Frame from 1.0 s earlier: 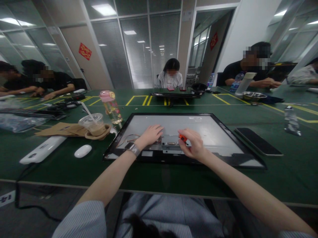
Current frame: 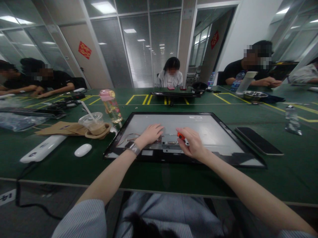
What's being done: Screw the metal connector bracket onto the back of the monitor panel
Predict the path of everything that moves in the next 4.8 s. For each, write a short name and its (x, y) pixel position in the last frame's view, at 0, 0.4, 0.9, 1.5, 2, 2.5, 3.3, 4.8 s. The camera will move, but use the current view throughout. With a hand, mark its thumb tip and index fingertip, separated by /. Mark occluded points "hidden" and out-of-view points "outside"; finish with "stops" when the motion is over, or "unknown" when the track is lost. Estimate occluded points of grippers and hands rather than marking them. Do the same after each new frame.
orange and black screwdriver: (181, 138) (180, 134) (163, 151) (162, 161) (160, 156) (191, 121) (187, 127) (189, 126)
right hand: (179, 139)/(174, 128) (178, 136)/(175, 122) (172, 144)/(163, 142) (164, 159)/(159, 147) (162, 156)/(161, 153) (188, 120)/(192, 107) (184, 126)/(188, 116) (185, 125)/(189, 116)

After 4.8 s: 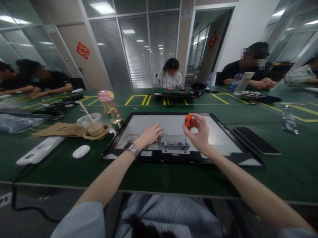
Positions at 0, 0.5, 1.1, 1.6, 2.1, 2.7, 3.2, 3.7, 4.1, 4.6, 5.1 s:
orange and black screwdriver: (187, 126) (192, 123) (199, 120) (201, 122) (198, 125) (197, 125) (198, 125) (197, 125) (197, 125) stops
left hand: (161, 132)/(163, 128) (173, 135)/(172, 136) (183, 149)/(186, 150) (184, 149)/(183, 147) (179, 146)/(182, 146) (182, 145)/(183, 145) (180, 148)/(182, 148) (182, 149)/(183, 150) (182, 148)/(184, 149) (183, 148)/(181, 149) (182, 149)/(180, 149)
right hand: (184, 126)/(188, 116) (188, 121)/(195, 112) (195, 116)/(203, 107) (198, 118)/(205, 110) (194, 121)/(201, 113) (194, 121)/(201, 113) (194, 121)/(200, 113) (194, 122)/(200, 114) (193, 123)/(199, 114) stops

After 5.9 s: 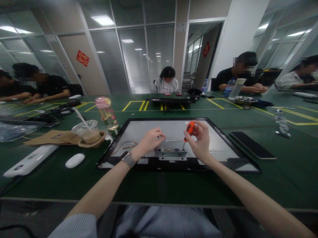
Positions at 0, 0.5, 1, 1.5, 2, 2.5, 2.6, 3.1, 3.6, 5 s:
left hand: (164, 138)/(164, 139) (156, 138)/(156, 139) (156, 138)/(156, 139) (156, 140)/(158, 141) (157, 141)/(159, 142) (158, 141)/(159, 142) (158, 141)/(159, 142) (159, 141)/(159, 142) (155, 137)/(161, 139) (159, 142)/(162, 142)
right hand: (185, 132)/(192, 123) (187, 132)/(195, 124) (186, 132)/(193, 125) (182, 137)/(189, 127) (183, 134)/(184, 126) (187, 134)/(182, 125) (188, 133)/(182, 125) (184, 134)/(183, 129) (191, 132)/(186, 125) (188, 133)/(183, 125)

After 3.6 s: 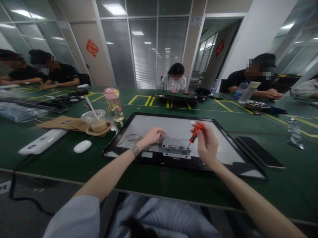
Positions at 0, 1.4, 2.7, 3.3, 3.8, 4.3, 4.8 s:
orange and black screwdriver: (194, 135) (192, 135) (193, 135) (185, 135) (190, 135) stops
left hand: (159, 133)/(164, 135) (163, 138)/(166, 138) (161, 136)/(165, 138) stops
right hand: (198, 131)/(194, 123) (196, 131)/(191, 123) (196, 130)/(192, 126) (184, 130)/(179, 127) (190, 129)/(186, 127) (188, 131)/(185, 128) (191, 131)/(185, 125)

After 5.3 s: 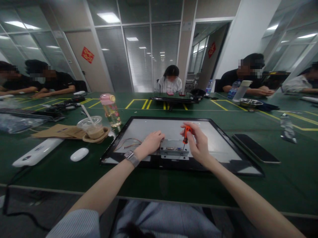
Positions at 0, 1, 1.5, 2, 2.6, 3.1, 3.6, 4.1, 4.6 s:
right hand: (188, 132)/(182, 125) (185, 130)/(183, 122) (184, 130)/(182, 124) (187, 132)/(184, 128) (189, 129)/(186, 124) (186, 130)/(184, 127) (185, 133)/(183, 130) (193, 130)/(187, 127) (194, 128)/(188, 127)

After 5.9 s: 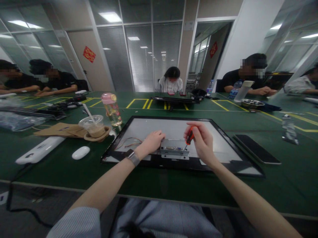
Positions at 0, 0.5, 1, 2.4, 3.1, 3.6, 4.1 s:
right hand: (193, 127)/(189, 127) (195, 125)/(196, 136) (200, 121)/(195, 130) (194, 124)/(191, 132) (192, 125)/(189, 133) (191, 125)/(184, 127) (191, 126)/(184, 129)

